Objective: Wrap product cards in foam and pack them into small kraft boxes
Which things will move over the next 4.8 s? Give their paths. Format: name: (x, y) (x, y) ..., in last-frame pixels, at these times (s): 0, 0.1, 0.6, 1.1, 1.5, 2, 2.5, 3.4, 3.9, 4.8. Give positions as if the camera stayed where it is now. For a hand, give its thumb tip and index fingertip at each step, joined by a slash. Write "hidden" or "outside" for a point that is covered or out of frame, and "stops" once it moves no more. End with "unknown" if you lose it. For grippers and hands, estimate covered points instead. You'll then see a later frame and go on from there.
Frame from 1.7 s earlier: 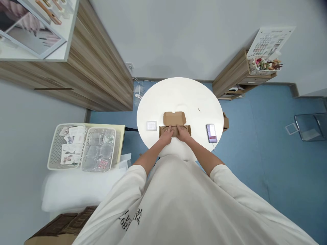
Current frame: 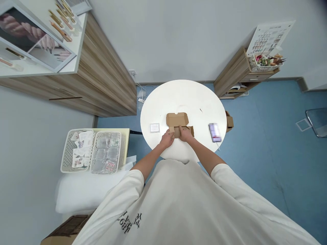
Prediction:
right hand: (179, 137)/(180, 125) (179, 137)/(180, 125) (179, 138)/(180, 125) (180, 138)/(180, 125) (180, 138)/(181, 126) (192, 138)/(194, 128) (190, 136)/(188, 128) (184, 136)/(185, 130) (184, 138)/(185, 136) (181, 138)/(184, 134)

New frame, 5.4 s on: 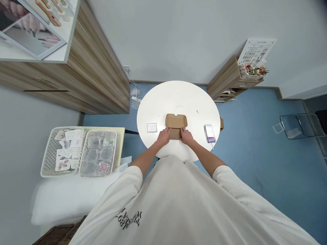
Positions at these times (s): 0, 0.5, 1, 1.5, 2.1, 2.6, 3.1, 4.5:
foam-wrapped product card: (152, 128) (152, 127) (158, 126) (176, 134) (176, 134) (176, 134) (176, 134) hidden
left hand: (168, 137)/(171, 129) (152, 128)/(146, 127) (155, 128)/(155, 126) (173, 134)/(176, 133) (173, 140)/(177, 138) (166, 127)/(165, 124) (172, 124)/(171, 126) (169, 134)/(169, 133)
right hand: (181, 139)/(180, 129) (182, 139)/(180, 129) (182, 139)/(180, 129) (182, 138)/(180, 129) (182, 138)/(181, 130) (186, 129)/(189, 125) (186, 125)/(184, 126) (185, 135)/(184, 133)

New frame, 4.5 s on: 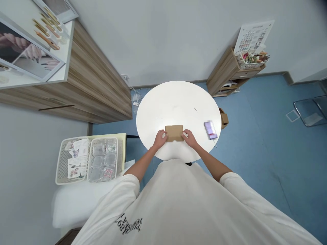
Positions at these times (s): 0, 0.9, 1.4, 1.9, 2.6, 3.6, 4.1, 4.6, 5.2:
small kraft box: (174, 133) (175, 130) (175, 128) (175, 128) (176, 128) (177, 134) (183, 132) (200, 127) (207, 126)
left hand: (167, 135)/(168, 133) (167, 137)/(165, 128) (166, 130)/(167, 125) (165, 130)/(168, 126) (165, 135)/(166, 123) (167, 148)/(167, 137) (176, 146)/(176, 135) (204, 140)/(204, 128) (218, 135)/(219, 125)
right hand: (183, 134)/(182, 132) (183, 137)/(182, 129) (185, 131)/(183, 125) (184, 132)/(182, 126) (181, 133)/(185, 124) (180, 146)/(180, 139) (188, 145)/(189, 139) (216, 139)/(219, 132) (233, 134)/(238, 126)

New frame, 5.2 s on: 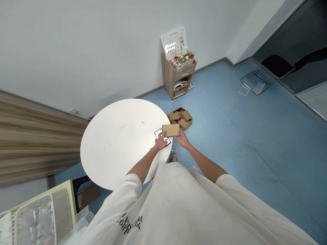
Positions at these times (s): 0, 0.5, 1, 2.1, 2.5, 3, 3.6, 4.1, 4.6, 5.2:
small kraft box: (171, 130) (176, 122) (179, 106) stops
left hand: (166, 142)/(165, 131) (174, 131)/(173, 119) (179, 127)/(176, 114) (152, 144)/(146, 134) (122, 173)/(114, 163) (87, 217)/(77, 208) outside/(69, 240) outside outside outside

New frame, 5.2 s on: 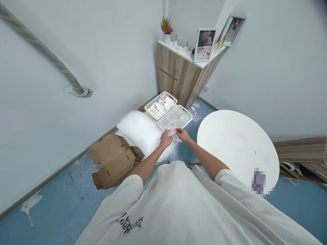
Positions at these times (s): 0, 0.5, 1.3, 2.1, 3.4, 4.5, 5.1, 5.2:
pink product card in clear case: (172, 131) (190, 137) (213, 151) (213, 143) (214, 140) stops
left hand: (170, 137)/(171, 130) (190, 143)/(191, 135) (214, 155)/(215, 148) (212, 144)/(213, 139) (214, 145)/(214, 138) (202, 163)/(200, 157) (171, 155)/(171, 149) (167, 154)/(167, 149)
right hand: (177, 133)/(175, 130) (196, 140)/(194, 136) (222, 157)/(219, 150) (218, 148)/(217, 145) (214, 147)/(217, 141) (212, 171)/(212, 163) (184, 156)/(183, 152) (178, 155)/(177, 151)

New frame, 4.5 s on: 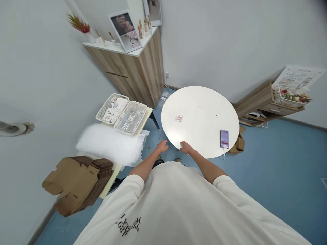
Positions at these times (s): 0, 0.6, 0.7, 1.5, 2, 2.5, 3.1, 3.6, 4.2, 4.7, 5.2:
white foam sheet: hidden hidden hidden (106, 145) (106, 145) (103, 145) (125, 139) (161, 129) (188, 126) (196, 125) (194, 123)
left hand: (169, 146)/(168, 141) (136, 152)/(136, 147) (132, 153)/(133, 148) (128, 158)/(130, 151) (127, 157)/(130, 151) (124, 149)/(120, 142) (134, 141)/(130, 134) (164, 133)/(162, 126) (179, 136)/(178, 131) (187, 135)/(185, 131) (181, 135)/(183, 132)
right hand: (180, 149)/(180, 142) (148, 147)/(149, 144) (143, 149)/(143, 145) (136, 150)/(137, 145) (135, 147)/(134, 145) (125, 142)/(122, 141) (145, 128)/(142, 126) (186, 125)/(183, 122) (207, 119)/(204, 117) (208, 124)/(206, 122) (196, 136)/(194, 132)

